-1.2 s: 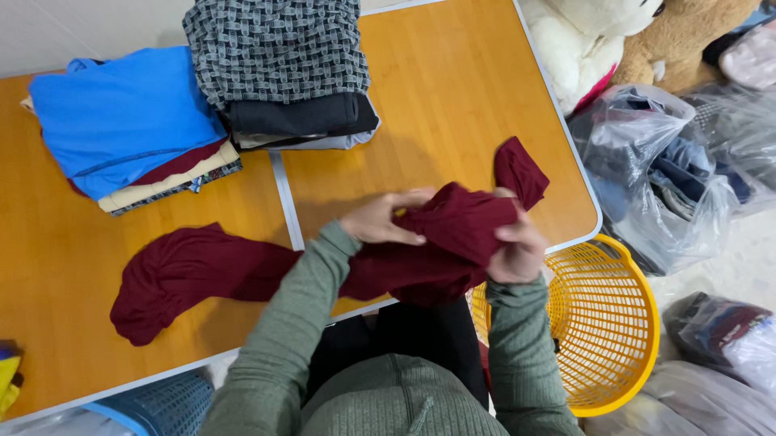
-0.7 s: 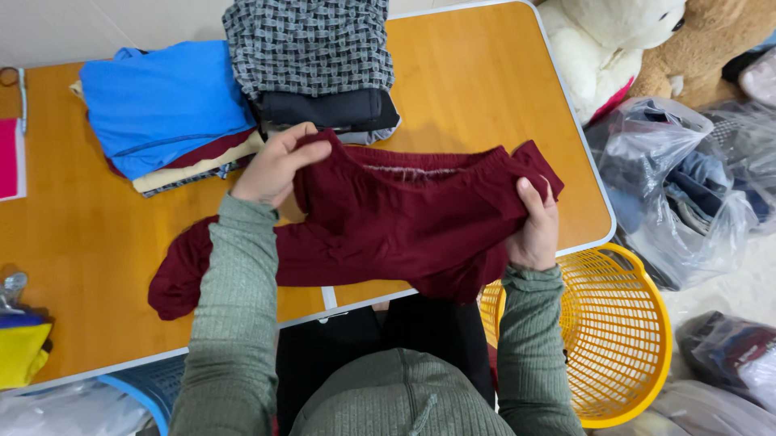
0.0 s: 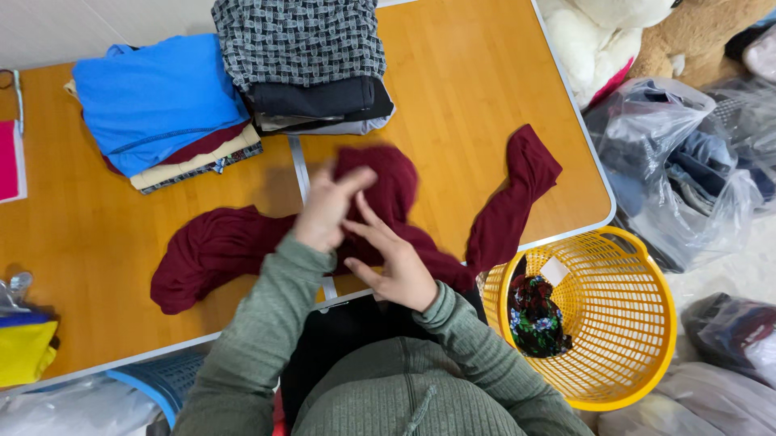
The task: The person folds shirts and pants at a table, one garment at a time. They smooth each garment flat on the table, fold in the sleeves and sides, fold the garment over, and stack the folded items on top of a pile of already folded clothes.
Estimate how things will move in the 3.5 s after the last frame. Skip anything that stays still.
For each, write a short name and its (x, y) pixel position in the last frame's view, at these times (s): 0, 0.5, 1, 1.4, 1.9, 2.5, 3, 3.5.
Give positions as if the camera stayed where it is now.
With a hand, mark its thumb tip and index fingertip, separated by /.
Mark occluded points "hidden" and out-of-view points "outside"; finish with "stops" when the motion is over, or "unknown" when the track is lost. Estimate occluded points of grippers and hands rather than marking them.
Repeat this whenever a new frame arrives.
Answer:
maroon pants: (382, 203) (281, 150) (380, 126) (436, 164) (411, 192) (324, 241) (331, 241) (335, 242)
left hand: (365, 170)/(359, 149) (185, 74)/(232, 53) (143, 126)/(174, 86) (290, 197)/(283, 164) (224, 271)/(202, 249) (203, 258)/(195, 245) (292, 204)/(285, 202) (299, 216)/(294, 203)
right hand: (376, 245)/(372, 225) (318, 201)/(302, 162) (561, 118)/(567, 95) (495, 74)/(532, 24) (376, 242)/(382, 209) (453, 205)/(456, 194) (545, 153)/(548, 157) (510, 159)/(533, 144)

